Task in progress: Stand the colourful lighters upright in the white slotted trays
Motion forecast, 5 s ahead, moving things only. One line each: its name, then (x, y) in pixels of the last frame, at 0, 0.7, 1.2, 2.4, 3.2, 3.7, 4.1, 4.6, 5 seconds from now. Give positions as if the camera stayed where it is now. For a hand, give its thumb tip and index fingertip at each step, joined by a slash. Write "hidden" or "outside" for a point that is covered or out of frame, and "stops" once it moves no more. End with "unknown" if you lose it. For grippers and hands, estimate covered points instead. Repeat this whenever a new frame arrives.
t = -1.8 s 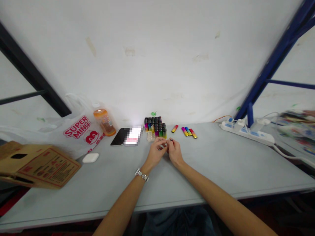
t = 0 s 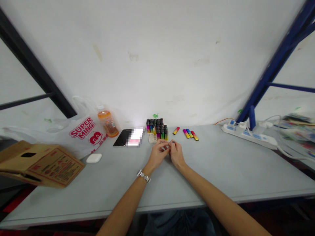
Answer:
red-yellow gradient lighter: (169, 144) (167, 144) (152, 139) (154, 131) stops
left hand: (172, 149)/(172, 145) (170, 149)/(172, 146) (153, 141)/(152, 137) (154, 129)/(156, 126) (152, 128)/(154, 126) (152, 130)/(156, 128) (153, 135)/(156, 127) (171, 145)/(172, 144) (168, 146)/(170, 146)
right hand: (170, 143)/(169, 147) (167, 141)/(167, 147) (171, 140)/(169, 143) (167, 142)/(166, 150) (166, 143)/(165, 151) (166, 144)/(165, 151) (166, 143)/(166, 149) (175, 130)/(179, 132) (172, 137)/(174, 138)

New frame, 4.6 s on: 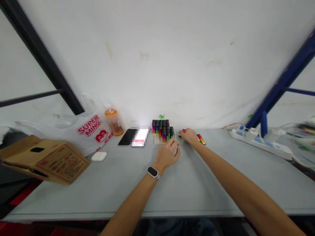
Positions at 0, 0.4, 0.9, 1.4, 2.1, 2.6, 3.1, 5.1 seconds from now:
red-yellow gradient lighter: (182, 132) (180, 135) (182, 146) (180, 149) (179, 148) (178, 148) (178, 148) (170, 145)
left hand: (178, 147)/(179, 146) (175, 149)/(177, 148) (175, 147)/(175, 148) (174, 147)/(175, 149) (175, 148)/(175, 151) (175, 148)/(175, 151) (175, 148)/(175, 151) (173, 148)/(172, 145)
right hand: (182, 132)/(184, 134) (178, 138)/(179, 140) (175, 150)/(177, 150) (175, 147)/(179, 157) (177, 147)/(179, 154) (176, 145)/(178, 154) (177, 145)/(178, 154) (174, 150)/(174, 144)

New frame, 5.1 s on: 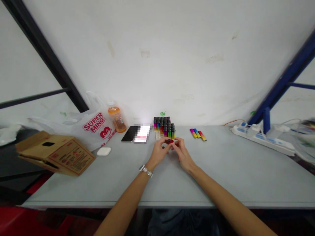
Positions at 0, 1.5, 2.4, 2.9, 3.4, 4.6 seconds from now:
red-yellow gradient lighter: (171, 141) (161, 132) (165, 132) (165, 132) (165, 132) hidden
red-yellow gradient lighter: (202, 136) (202, 136) hidden hidden (184, 138) (174, 143)
blue-yellow gradient lighter: (197, 133) (197, 133) (197, 131) (181, 136) stops
purple-yellow gradient lighter: (193, 133) (193, 133) (193, 130) (178, 136) stops
left hand: (174, 144)/(173, 141) (160, 132)/(159, 131) (196, 140)/(198, 131) (185, 150)/(184, 137) (185, 149)/(185, 139) (176, 145)/(175, 143)
right hand: (174, 145)/(174, 140) (173, 147)/(171, 149) (197, 135)/(198, 130) (184, 145)/(182, 136) (185, 141)/(188, 142) (175, 136)/(174, 149)

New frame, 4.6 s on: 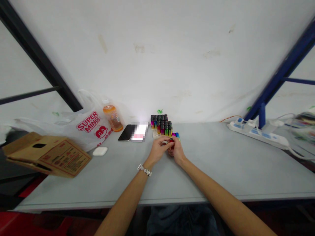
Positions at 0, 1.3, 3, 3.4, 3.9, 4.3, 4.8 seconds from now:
red-yellow gradient lighter: (171, 141) (172, 142) (170, 141) (164, 140) (157, 128) (157, 130) (157, 131)
left hand: (173, 143)/(172, 141) (175, 143)/(174, 144) (172, 142)/(171, 138) (167, 143)/(166, 139) (157, 130)/(158, 125) (159, 131)/(158, 127) (159, 132)/(156, 129)
right hand: (173, 134)/(172, 146) (175, 134)/(173, 147) (173, 134)/(169, 144) (167, 141)/(168, 140) (166, 143)/(167, 141) (166, 144)/(166, 143) (165, 146)/(165, 145)

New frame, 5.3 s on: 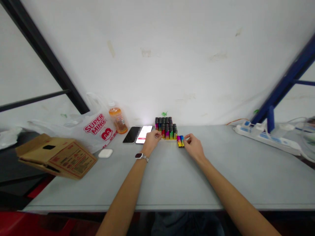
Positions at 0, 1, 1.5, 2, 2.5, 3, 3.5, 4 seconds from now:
blue-yellow gradient lighter: (183, 140) (179, 140) (180, 148) stops
left hand: (162, 136)/(161, 137) (177, 142)/(177, 140) (179, 148)/(178, 146) stops
right hand: (184, 141)/(184, 140) (176, 143)/(178, 143) (181, 140)/(178, 151) (181, 140)/(177, 149) (181, 140)/(177, 150) (182, 138)/(179, 153) (181, 140)/(177, 151) (181, 140)/(177, 151)

